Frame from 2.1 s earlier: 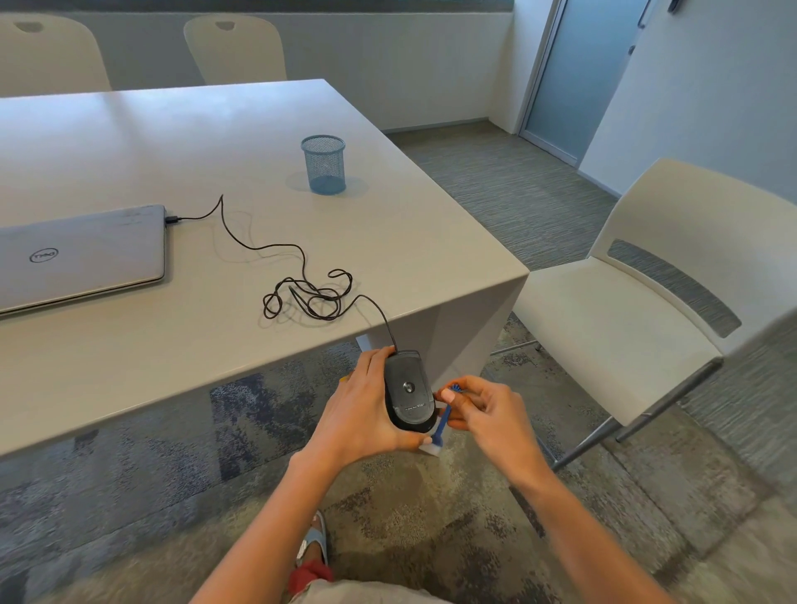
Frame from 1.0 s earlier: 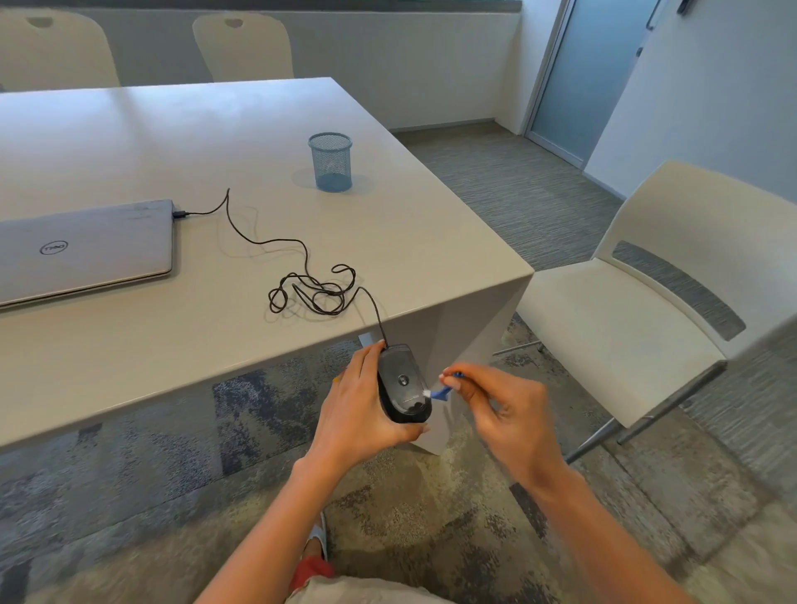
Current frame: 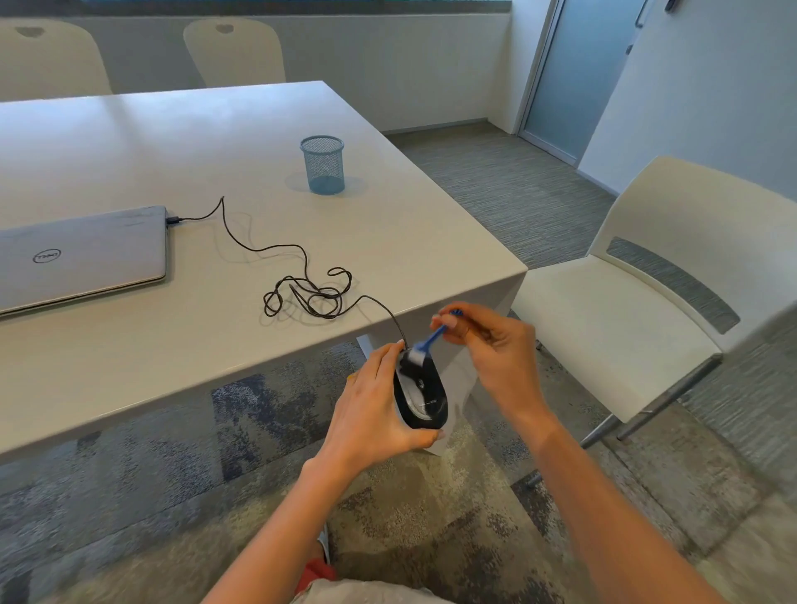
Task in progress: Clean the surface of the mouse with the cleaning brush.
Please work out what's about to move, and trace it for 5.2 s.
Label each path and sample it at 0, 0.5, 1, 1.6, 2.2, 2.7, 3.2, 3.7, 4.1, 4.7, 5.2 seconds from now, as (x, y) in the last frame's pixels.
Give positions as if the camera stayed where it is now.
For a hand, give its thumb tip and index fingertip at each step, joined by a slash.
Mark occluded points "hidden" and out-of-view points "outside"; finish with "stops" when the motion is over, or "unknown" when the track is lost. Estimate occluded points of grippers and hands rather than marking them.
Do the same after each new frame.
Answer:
black wired computer mouse: (421, 390) (410, 370) (399, 385) (401, 386) (389, 372) (398, 375) (398, 375) (396, 365) (398, 360) (384, 358) (405, 368)
small blue cleaning brush: (432, 338) (444, 363) (426, 382) (428, 378) (412, 349) (449, 396) hidden hidden hidden (456, 352) (438, 297)
left hand: (447, 431)/(402, 338) (442, 415)/(382, 322) (429, 430)/(382, 332) (434, 434)/(390, 333) (424, 419)/(374, 324) (437, 421)/(382, 323) (434, 417)/(379, 326) (432, 407)/(369, 322) (432, 403)/(363, 311) (418, 400)/(357, 318) (434, 419)/(383, 324)
right hand: (447, 323)/(439, 311) (436, 359)/(427, 368) (420, 368)/(414, 373) (447, 357)/(438, 348) (430, 349)/(425, 339) (447, 357)/(441, 369) (418, 368)/(405, 376) (419, 354)/(408, 353) (421, 350)/(413, 345) (460, 319)/(452, 317) (455, 286)/(449, 276)

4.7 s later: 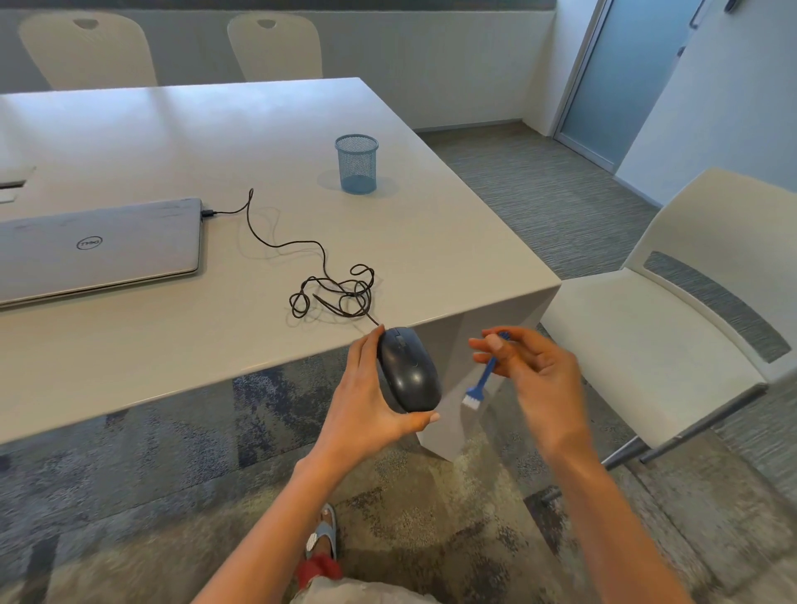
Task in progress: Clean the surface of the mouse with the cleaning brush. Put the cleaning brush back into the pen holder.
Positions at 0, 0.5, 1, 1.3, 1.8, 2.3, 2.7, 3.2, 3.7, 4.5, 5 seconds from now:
black wired computer mouse: (408, 370) (430, 383) (430, 381) (430, 380) (425, 371) (380, 308) (344, 262) (295, 203) (272, 180) (305, 210) (309, 211)
small blue cleaning brush: (486, 372) (472, 314) (456, 357) (457, 367) (514, 367) (485, 325) (437, 251) (376, 191) (360, 124) (360, 143) (361, 143)
left hand: (441, 416)/(384, 326) (457, 439)/(409, 334) (460, 434)/(409, 330) (462, 430)/(407, 330) (457, 416)/(400, 321) (416, 348)/(353, 272) (374, 298)/(318, 232) (320, 228)/(270, 175) (297, 207)/(249, 157) (324, 232)/(287, 188) (325, 231)/(290, 191)
right hand: (493, 337)/(483, 335) (490, 303)/(484, 293) (478, 333)/(474, 325) (466, 357)/(463, 348) (524, 346)/(521, 342) (499, 313)/(501, 302) (449, 247)/(449, 234) (383, 184)/(384, 174) (373, 113)/(376, 108) (369, 122)/(378, 126) (368, 120)/(375, 124)

